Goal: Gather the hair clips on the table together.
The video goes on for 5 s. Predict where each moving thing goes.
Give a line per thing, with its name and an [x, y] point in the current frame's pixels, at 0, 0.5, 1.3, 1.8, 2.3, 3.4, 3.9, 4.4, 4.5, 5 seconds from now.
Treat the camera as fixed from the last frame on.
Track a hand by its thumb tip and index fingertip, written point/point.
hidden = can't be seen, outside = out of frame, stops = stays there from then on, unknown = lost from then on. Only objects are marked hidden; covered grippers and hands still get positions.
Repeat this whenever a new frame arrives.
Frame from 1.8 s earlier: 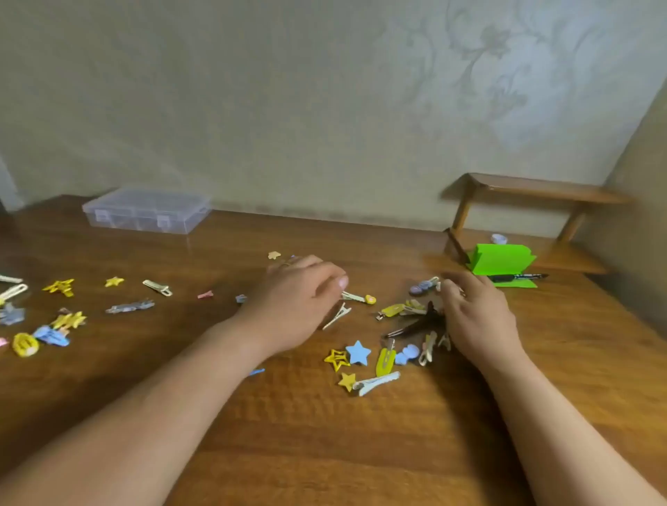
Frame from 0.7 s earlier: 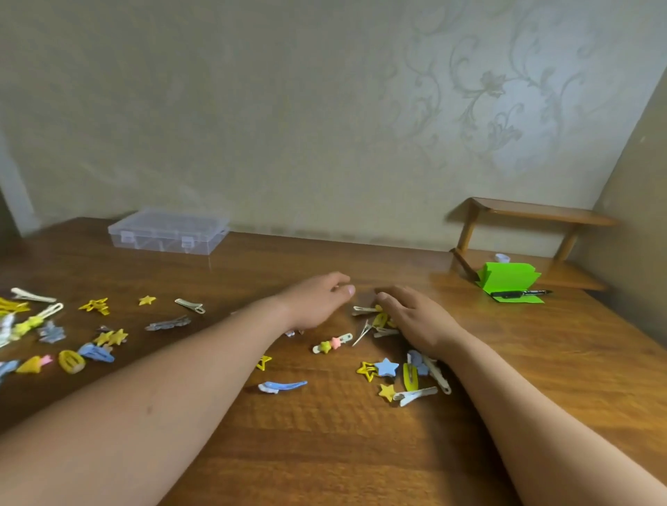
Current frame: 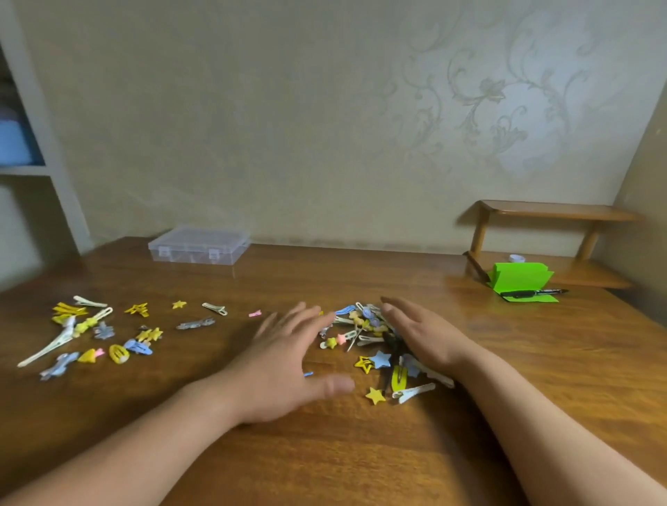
pile of colorful hair clips: [370, 344] [351, 353] [304, 342] [260, 337] [247, 339] [246, 339] [259, 351] stops
left hand: [353, 381]/[337, 311] [377, 431]/[343, 320] [254, 298]/[239, 294] [132, 277]/[140, 277] [183, 295]/[195, 292] [239, 354]/[241, 302] [267, 290]/[278, 288] [223, 265]/[256, 274] [228, 267]/[262, 277] [236, 277]/[270, 287]
right hand: [385, 306]/[382, 299] [361, 290]/[355, 304] [293, 322]/[310, 302] [256, 308]/[273, 300] [262, 320]/[287, 307] [259, 297]/[267, 301] [273, 298]/[279, 306] [292, 285]/[289, 294] [290, 283]/[288, 291] [302, 274]/[290, 290]

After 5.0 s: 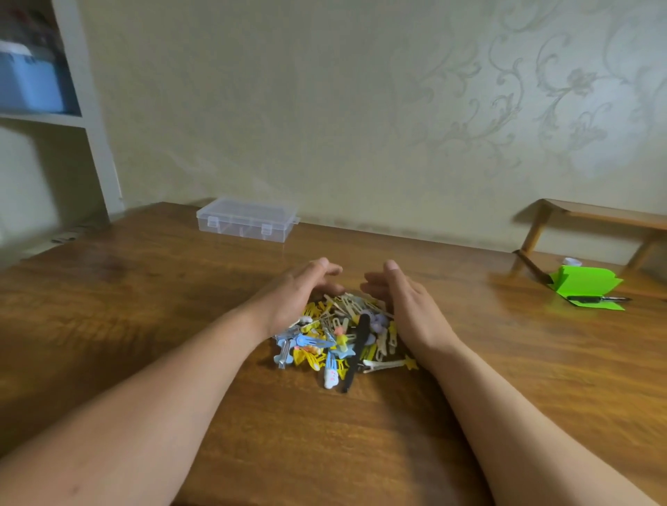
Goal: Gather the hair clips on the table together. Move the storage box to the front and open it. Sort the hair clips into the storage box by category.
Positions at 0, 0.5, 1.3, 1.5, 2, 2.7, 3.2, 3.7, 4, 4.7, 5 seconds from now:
clear plastic storage box: [246, 219] [246, 219] [246, 219] [251, 218] [382, 246] [434, 280] [431, 284] [414, 284] stops
left hand: [324, 257]/[346, 270] [335, 261]/[350, 274] [234, 219]/[228, 217] [221, 202]/[203, 200] [348, 251]/[339, 245] [426, 302]/[412, 258] [437, 226]/[405, 232] [376, 243]/[357, 250] [346, 232]/[342, 244] [296, 247]/[302, 259] [298, 248]/[303, 260]
right hand: [391, 260]/[366, 276] [380, 258]/[354, 276] [300, 243]/[306, 227] [279, 235]/[286, 210] [414, 259]/[426, 244] [454, 312]/[482, 278] [453, 317]/[482, 281] [458, 297]/[481, 284] [482, 268]/[502, 262] [398, 336]/[381, 315] [385, 361]/[380, 334]

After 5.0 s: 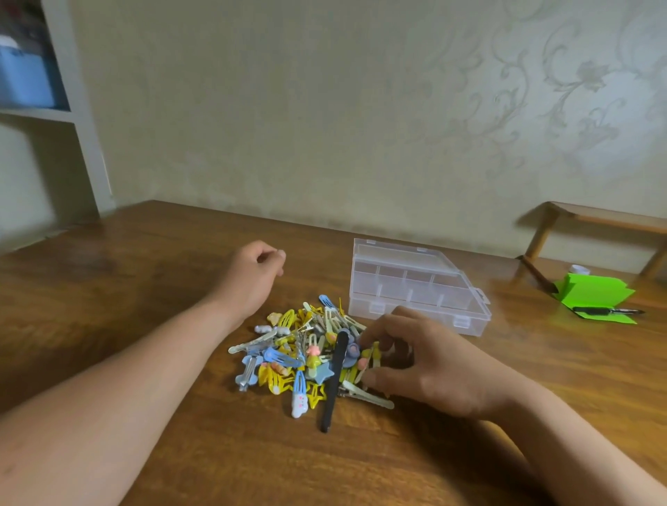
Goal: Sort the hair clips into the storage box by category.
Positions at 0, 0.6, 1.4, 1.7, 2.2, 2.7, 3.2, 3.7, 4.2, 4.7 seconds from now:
white hair clip: hidden [381, 355] [397, 251] [373, 259] [355, 265] stops
cream clip with yellow ornament: hidden hidden [382, 353] [382, 353] [382, 353] [382, 353] [382, 353] [381, 338] [390, 243] [369, 266]
left hand: [280, 250]/[286, 263] [283, 253]/[287, 267] [302, 260]/[306, 267] [299, 258]/[303, 266] [301, 259]/[304, 267] [303, 263]/[307, 270] [296, 265]/[302, 272] [294, 268]/[299, 275] [298, 267]/[308, 272] [297, 265]/[304, 277]
right hand: [362, 378]/[360, 347] [368, 370]/[354, 357] [405, 262]/[397, 270] [377, 255]/[378, 264] [350, 265]/[366, 270] [371, 250]/[375, 272] [372, 316]/[370, 319] [383, 343]/[377, 322] [394, 244]/[399, 246] [374, 264]/[375, 266]

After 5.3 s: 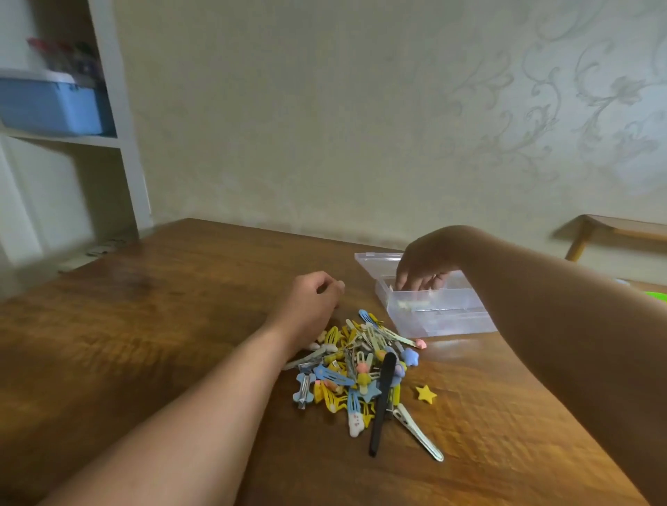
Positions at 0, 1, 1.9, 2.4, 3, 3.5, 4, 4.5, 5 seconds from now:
clear plastic storage box: [429, 303] [431, 301] [429, 304] [411, 305] [425, 308] stops
cream clip with yellow ornament: [400, 296] [393, 299] [394, 305] [383, 287] [387, 285] [388, 287] stops
right hand: [414, 291]/[399, 291] [402, 291]/[414, 294] [397, 291]/[415, 298] [389, 279]/[403, 287] [389, 275]/[400, 292] [393, 273]/[395, 294] [397, 273]/[400, 295] [406, 264]/[409, 285] [409, 333]/[412, 345]

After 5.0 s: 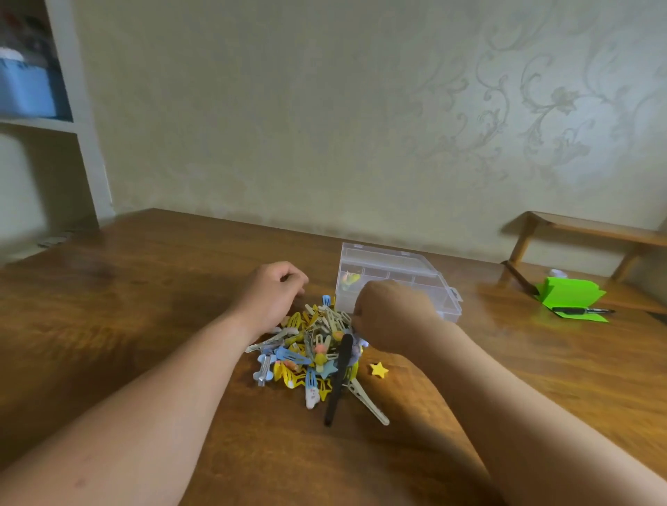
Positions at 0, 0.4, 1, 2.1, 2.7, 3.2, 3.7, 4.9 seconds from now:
cream clip with pink ornament: [354, 319] [371, 283] [371, 286] [358, 286] stops
pale blue ornament hair clip: [362, 339] [362, 339] [362, 339] [362, 339] [358, 336] [388, 258] [368, 282] [369, 284]
left hand: [299, 274]/[311, 284] [310, 274]/[318, 272] [356, 288]/[353, 291] [338, 265]/[344, 260] [299, 258]/[307, 270] [302, 257]/[309, 269] [302, 257]/[308, 272] [305, 265]/[311, 277]
right hand: [368, 317]/[370, 327] [368, 272]/[373, 285] [375, 276]/[379, 279] [379, 256]/[380, 265] [358, 335]/[353, 331] [384, 261]/[390, 263] [370, 276]/[380, 280] [352, 339]/[351, 341]

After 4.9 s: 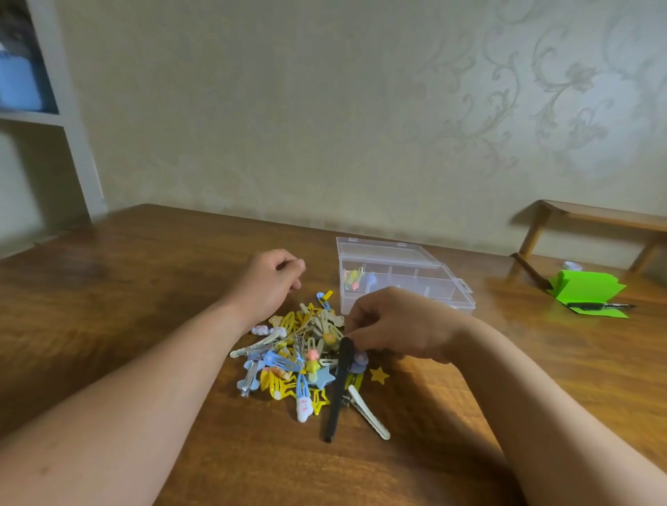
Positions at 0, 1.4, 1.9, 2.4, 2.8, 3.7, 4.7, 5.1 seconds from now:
purple round ornament hair clip: [360, 359] [381, 285] stops
cream slotted hair clip: hidden [333, 361] [333, 361] [351, 350] [374, 311] [355, 268] [357, 273] [357, 273]
right hand: [349, 342]/[349, 343] [396, 244]/[394, 250] [360, 330]/[352, 330] [351, 345]/[355, 346] [388, 295]/[385, 290] [356, 260]/[358, 258] [351, 349]/[349, 343] [354, 354]/[354, 348]

